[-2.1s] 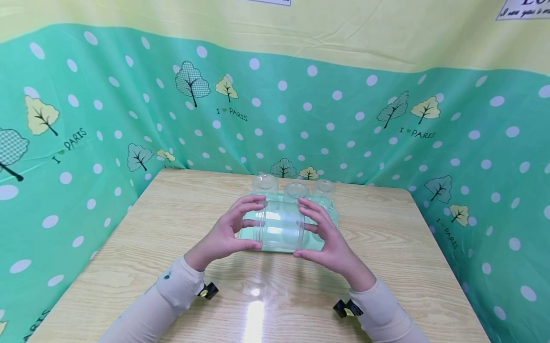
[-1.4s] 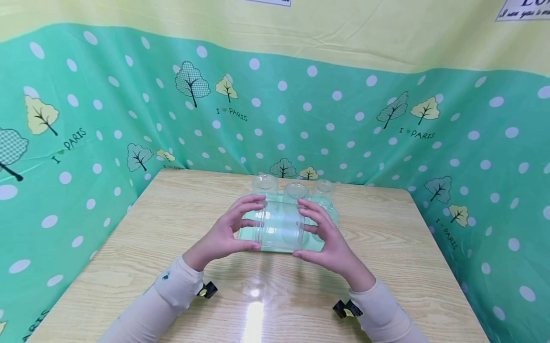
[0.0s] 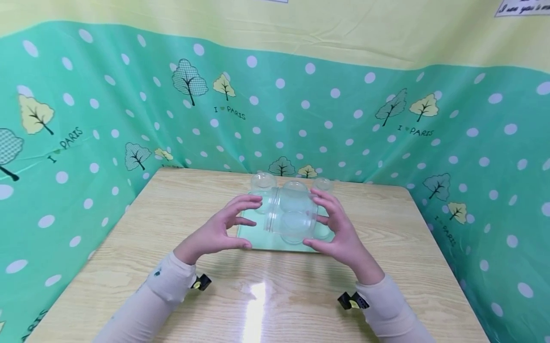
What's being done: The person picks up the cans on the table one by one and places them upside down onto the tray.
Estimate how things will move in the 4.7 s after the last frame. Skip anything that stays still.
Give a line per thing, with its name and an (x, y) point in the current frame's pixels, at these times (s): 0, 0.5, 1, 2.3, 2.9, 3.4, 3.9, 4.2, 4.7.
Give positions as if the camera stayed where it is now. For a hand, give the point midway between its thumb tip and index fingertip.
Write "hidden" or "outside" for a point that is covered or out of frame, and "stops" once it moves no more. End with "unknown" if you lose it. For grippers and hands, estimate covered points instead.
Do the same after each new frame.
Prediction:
clear plastic can: (290, 213) (296, 209) (297, 205) (280, 197) (274, 198) (269, 201) (264, 206) (262, 209) (260, 213)
left hand: (252, 228) (254, 233) (255, 247) (261, 262) (265, 267) (268, 271) (269, 278) (269, 280) (269, 283)
right hand: (306, 221) (312, 216) (310, 213) (282, 198) (269, 197) (263, 201) (258, 204) (256, 207) (255, 209)

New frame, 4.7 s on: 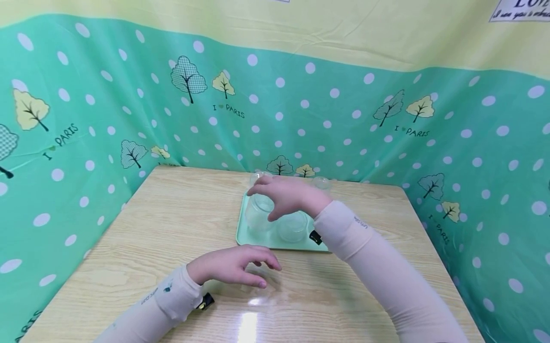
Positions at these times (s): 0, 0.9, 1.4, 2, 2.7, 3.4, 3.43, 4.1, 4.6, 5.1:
clear plastic can: (260, 212) (259, 219) (256, 221) stops
right hand: (255, 208) (252, 217) (249, 218) stops

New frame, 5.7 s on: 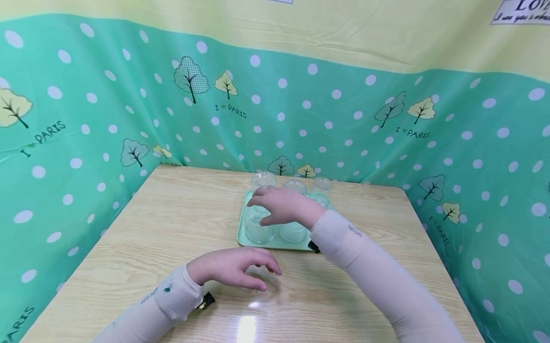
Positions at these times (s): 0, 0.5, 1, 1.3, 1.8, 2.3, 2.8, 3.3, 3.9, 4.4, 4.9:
left hand: (270, 285) (269, 283) (268, 279) (268, 276) (266, 271) (266, 269) (264, 266) (265, 264) (266, 263) (265, 252) (260, 237)
right hand: (251, 217) (258, 219) (261, 225) (265, 228) (270, 232) (274, 237) (278, 242) (281, 245) (286, 243) (289, 239) (295, 233)

